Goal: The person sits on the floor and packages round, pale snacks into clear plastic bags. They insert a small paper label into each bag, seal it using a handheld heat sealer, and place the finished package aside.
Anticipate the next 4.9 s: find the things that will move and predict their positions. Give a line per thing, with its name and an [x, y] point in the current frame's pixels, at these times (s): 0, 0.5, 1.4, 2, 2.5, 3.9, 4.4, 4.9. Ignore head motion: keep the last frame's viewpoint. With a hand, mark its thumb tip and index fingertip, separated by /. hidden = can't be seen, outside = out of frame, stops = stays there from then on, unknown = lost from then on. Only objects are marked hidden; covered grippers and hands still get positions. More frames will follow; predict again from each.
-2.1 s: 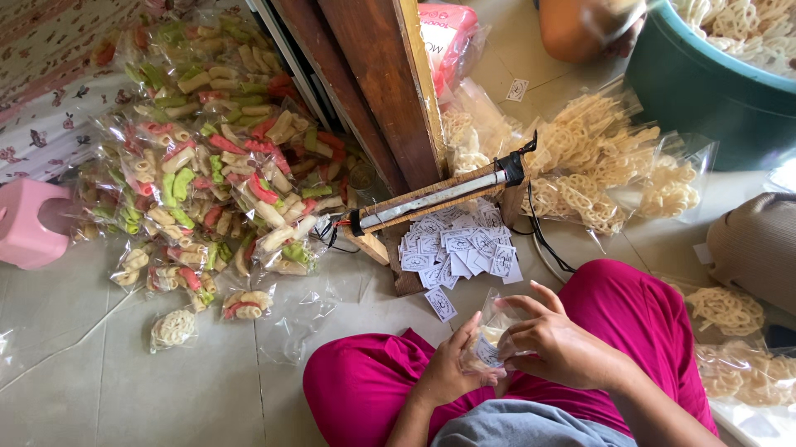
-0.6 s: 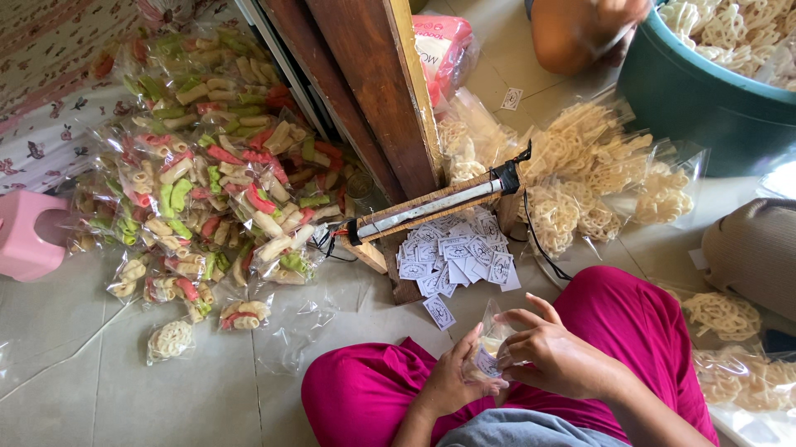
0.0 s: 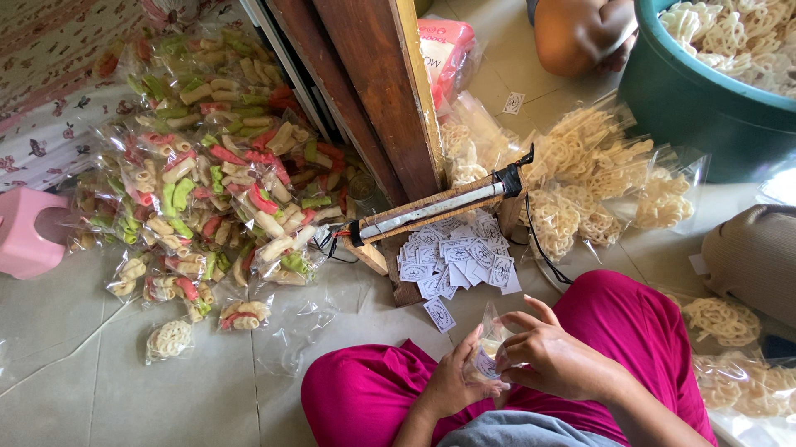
clear bag of pale round snacks: [490, 351] [487, 363] [489, 349] [483, 348] [474, 317] [464, 280] [458, 273] [458, 267]
small printed paper label: [486, 365] [486, 371] [486, 368] [482, 362] hidden [467, 293] [459, 278] [459, 273]
left hand: [502, 390]/[479, 327] [501, 406]/[482, 327] [498, 387]/[473, 325] [492, 381]/[467, 320] [461, 328]/[457, 307] [435, 276]/[433, 279] [411, 239]/[410, 242] [410, 237]/[409, 241]
right hand: [502, 378]/[506, 376] [498, 382]/[505, 378] [505, 369]/[490, 352] [504, 342]/[495, 295] [492, 311]/[485, 308] [488, 255]/[493, 260] [478, 218]/[482, 223] [477, 214]/[482, 217]

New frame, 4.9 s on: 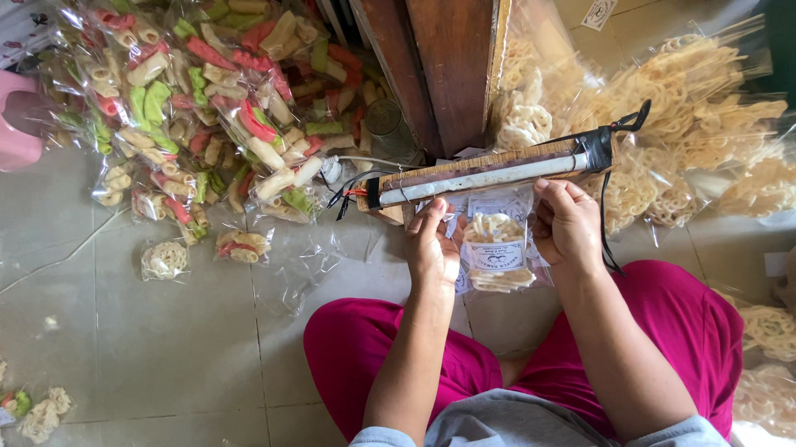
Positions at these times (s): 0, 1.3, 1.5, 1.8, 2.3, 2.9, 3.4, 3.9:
clear bag of pale round snacks: [496, 248] [485, 282] [466, 324] [518, 375] [459, 407] [533, 419] outside outside
small printed paper label: [496, 256] [468, 333] [462, 351] [525, 412] [470, 438] hidden hidden hidden
left hand: [441, 201]/[438, 204] [457, 285]/[456, 290] [416, 325]/[418, 329] [493, 444]/[456, 338] [455, 407]/[431, 365] [511, 421]/[518, 413] outside outside
right hand: [534, 184]/[540, 190] [492, 282]/[493, 266] [554, 259]/[539, 251] [547, 401]/[535, 319] [593, 435]/[517, 333] [569, 417]/[562, 402] outside outside

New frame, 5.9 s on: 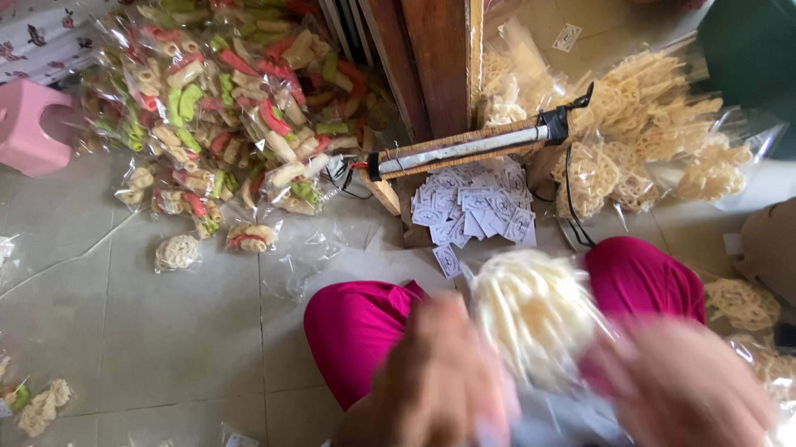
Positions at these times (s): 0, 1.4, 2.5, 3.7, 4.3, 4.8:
clear bag of pale round snacks: [535, 317] [504, 279] [477, 212] [475, 211] [472, 282] [424, 300]
small printed paper label: hidden [511, 299] [481, 229] [479, 228] hidden hidden
left hand: [444, 340]/[416, 389] [456, 254]/[458, 256] [424, 181]/[424, 183] [422, 180]/[423, 185] [465, 257]/[461, 263] [384, 286]/[394, 281]
right hand: [606, 303]/[603, 297] [532, 247]/[537, 248] [501, 165]/[503, 167] [501, 165]/[505, 169] [474, 254]/[471, 258] [510, 289]/[505, 251]

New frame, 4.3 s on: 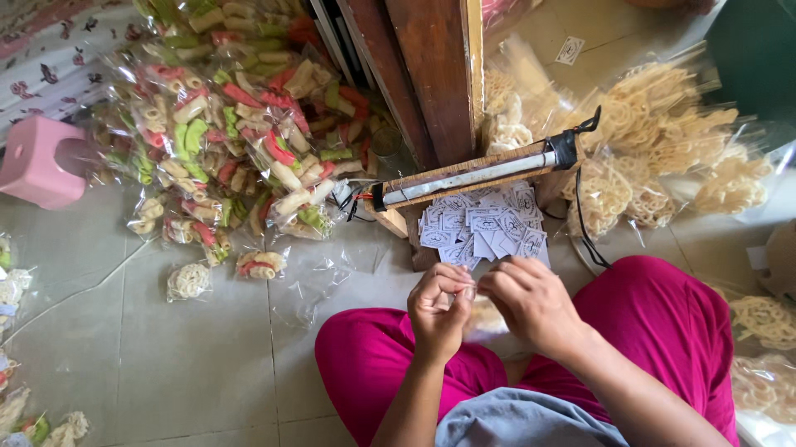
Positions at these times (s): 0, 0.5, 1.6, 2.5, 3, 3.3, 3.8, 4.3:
clear bag of pale round snacks: [483, 314] [432, 334] hidden hidden hidden hidden hidden hidden
clear bag of pale round snacks: hidden hidden [461, 351] [479, 311] [496, 323] [490, 323] [490, 330] [501, 351]
small printed paper label: hidden hidden hidden [518, 223] [512, 285] [506, 338] [496, 350] hidden
left hand: [474, 288]/[470, 294] [391, 321]/[400, 315] [476, 387]/[445, 304] [495, 344]/[470, 298] [502, 362]/[475, 290] [496, 349]/[469, 288] [498, 362]/[447, 297] [484, 372]/[470, 364]
right hand: [483, 285]/[480, 289] [523, 320]/[515, 278] [513, 238]/[519, 222] [525, 234]/[531, 211] [528, 290]/[518, 296] [521, 324]/[517, 321] [556, 329]/[540, 288] [543, 370]/[538, 367]

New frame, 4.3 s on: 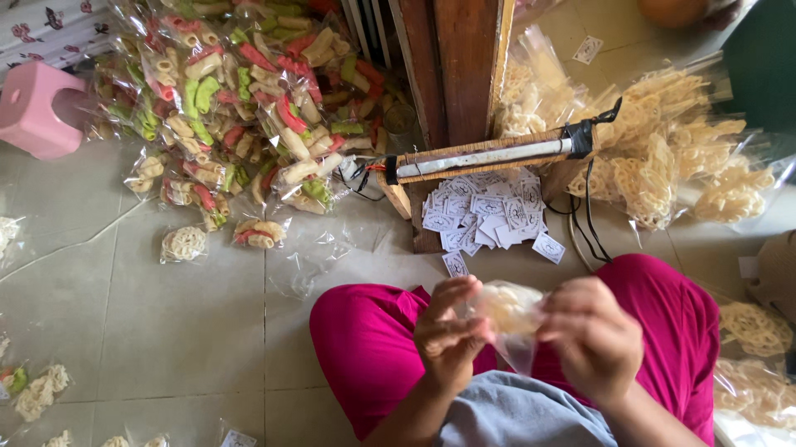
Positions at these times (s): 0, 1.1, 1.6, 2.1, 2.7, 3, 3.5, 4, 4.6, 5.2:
clear bag of pale round snacks: [507, 314] [503, 246] [494, 220] [494, 216] [493, 217] [489, 218] [488, 216] [473, 236] [516, 300] [502, 298]
small printed paper label: hidden [499, 248] [487, 213] [486, 210] [485, 212] [479, 212] [478, 208] [479, 246] [511, 313] [494, 316]
left hand: [488, 334]/[477, 323] [470, 218]/[469, 224] [447, 181]/[448, 185] [444, 182]/[445, 184] [444, 185]/[443, 188] [439, 187]/[439, 190] [437, 183]/[436, 187] [432, 229]/[434, 230] [448, 318]/[431, 239] [466, 304]/[465, 299]
right hand: [547, 334]/[541, 332] [533, 206]/[539, 214] [527, 171]/[529, 175] [525, 168]/[530, 171] [524, 168]/[528, 170] [516, 166]/[520, 168] [515, 163]/[518, 167] [503, 214]/[504, 209] [535, 290]/[536, 286] [567, 284]/[562, 296]

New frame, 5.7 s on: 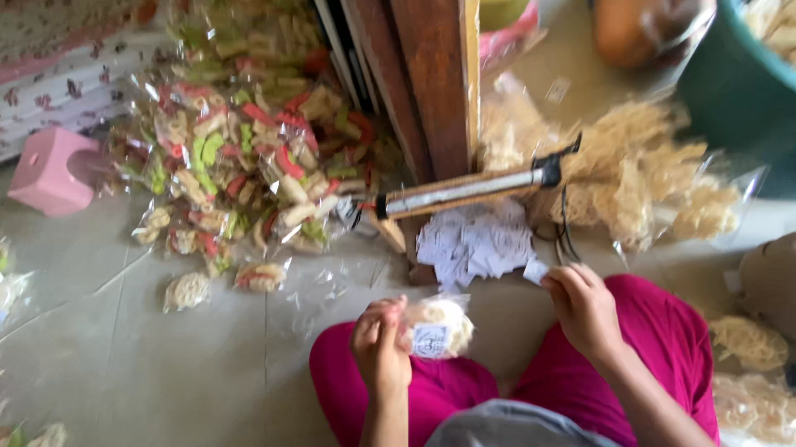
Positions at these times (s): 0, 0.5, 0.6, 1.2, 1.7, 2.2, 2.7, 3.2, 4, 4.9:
clear bag of pale round snacks: [437, 327] [560, 420] [592, 434] hidden hidden hidden hidden hidden hidden hidden
clear bag of pale round snacks: hidden hidden hidden hidden hidden hidden [676, 172] [491, 344] [443, 324] [479, 304]
small printed paper label: [536, 271] [536, 271] [536, 271] [536, 271] [536, 271] [536, 271] [536, 271] [536, 271] hidden [490, 314]
left hand: [396, 316]/[395, 314] [518, 424]/[523, 399] outside/[559, 442] unknown
right hand: [547, 281]/[549, 280] [569, 379]/[564, 371] outside/[590, 408] [600, 164]/[612, 149] [576, 171]/[607, 144] [568, 163]/[583, 149] [661, 182]/[658, 199] [505, 339]/[501, 322] [506, 237]/[517, 217] [483, 298]/[486, 291]

